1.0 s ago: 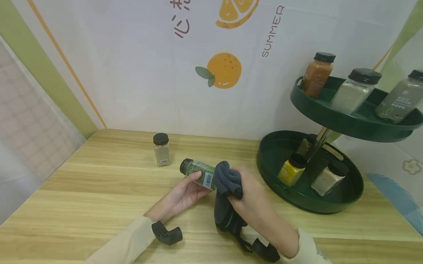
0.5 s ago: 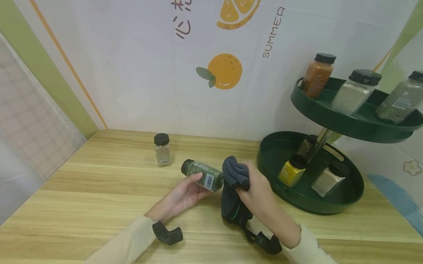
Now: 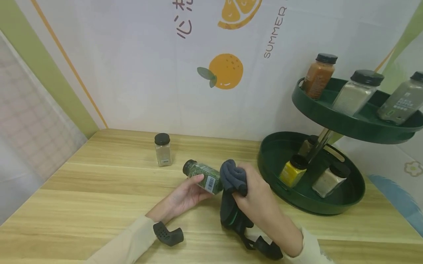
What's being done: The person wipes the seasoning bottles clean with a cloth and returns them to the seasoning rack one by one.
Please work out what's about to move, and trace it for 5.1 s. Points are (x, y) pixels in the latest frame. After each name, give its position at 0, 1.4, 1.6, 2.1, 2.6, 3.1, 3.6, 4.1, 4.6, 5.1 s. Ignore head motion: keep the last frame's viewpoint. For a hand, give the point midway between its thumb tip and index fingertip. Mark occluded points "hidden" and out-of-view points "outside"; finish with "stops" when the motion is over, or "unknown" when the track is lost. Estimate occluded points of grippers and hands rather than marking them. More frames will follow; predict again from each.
dark blue-gray cloth: (232, 189) (227, 197) (228, 196) (227, 197) (229, 189) (227, 197) (228, 195) (229, 189) (226, 196) (222, 200)
right hand: (230, 179) (226, 187) (228, 184) (227, 186) (231, 179) (227, 187) (228, 185) (230, 181) (227, 190) (219, 195)

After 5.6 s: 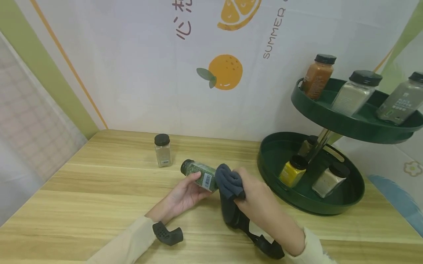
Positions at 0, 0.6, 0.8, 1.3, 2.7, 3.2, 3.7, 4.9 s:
right hand: (229, 186) (226, 187) (230, 185) (221, 192) (225, 187) (228, 187) (232, 178) (230, 181)

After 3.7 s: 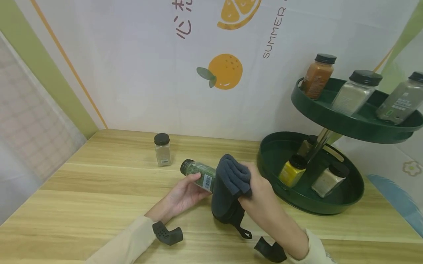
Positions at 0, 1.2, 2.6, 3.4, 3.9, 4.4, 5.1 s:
green herb seasoning bottle: (200, 175) (201, 176) (198, 172) (205, 173) (230, 158) (273, 153) (285, 170)
dark blue-gray cloth: (229, 186) (233, 187) (235, 214) (257, 214) stops
left hand: (201, 172) (201, 172) (197, 168) (206, 170) (231, 157) (275, 155) (281, 169)
right hand: (232, 177) (230, 180) (233, 198) (269, 180) (276, 184) (287, 194) (284, 195)

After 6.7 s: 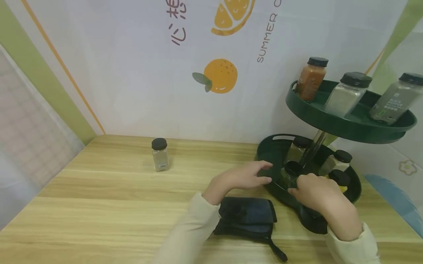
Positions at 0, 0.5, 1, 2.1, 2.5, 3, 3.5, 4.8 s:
dark blue-gray cloth: (249, 216) (249, 216) (226, 216) (226, 190) (239, 167) (235, 176) (231, 178) (236, 186)
small beige powder seasoning bottle: (160, 155) (160, 155) (160, 155) (164, 156) (206, 172) (217, 193) stops
left hand: (268, 172) (197, 139) (155, 148) (169, 156) (207, 175) (224, 190) (225, 193) (222, 195)

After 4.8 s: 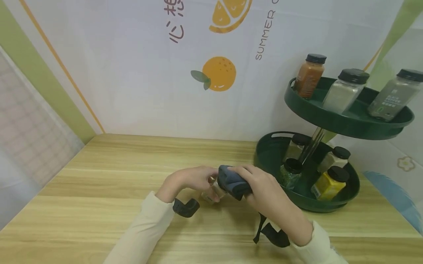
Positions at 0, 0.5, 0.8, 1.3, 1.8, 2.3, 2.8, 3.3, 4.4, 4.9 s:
dark blue-gray cloth: (233, 183) (226, 190) (239, 178) (232, 186) (229, 188) (241, 179) (228, 192) (237, 185) (231, 188) (237, 181)
right hand: (234, 180) (229, 187) (237, 177) (234, 184) (232, 185) (238, 179) (232, 192) (235, 185) (232, 187) (234, 181)

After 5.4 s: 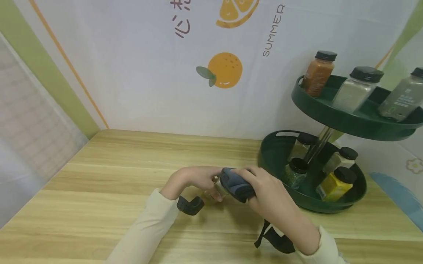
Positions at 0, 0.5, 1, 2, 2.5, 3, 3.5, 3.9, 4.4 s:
dark blue-gray cloth: (237, 185) (233, 190) (243, 178) (242, 175) (222, 194) (240, 175) (229, 187) (242, 175) (229, 190)
left hand: (226, 191) (226, 192) (228, 189) (224, 191) (213, 185) (221, 190) (220, 188) (225, 193) (219, 194)
right hand: (237, 183) (235, 188) (244, 179) (244, 176) (222, 192) (239, 175) (227, 184) (240, 175) (230, 186)

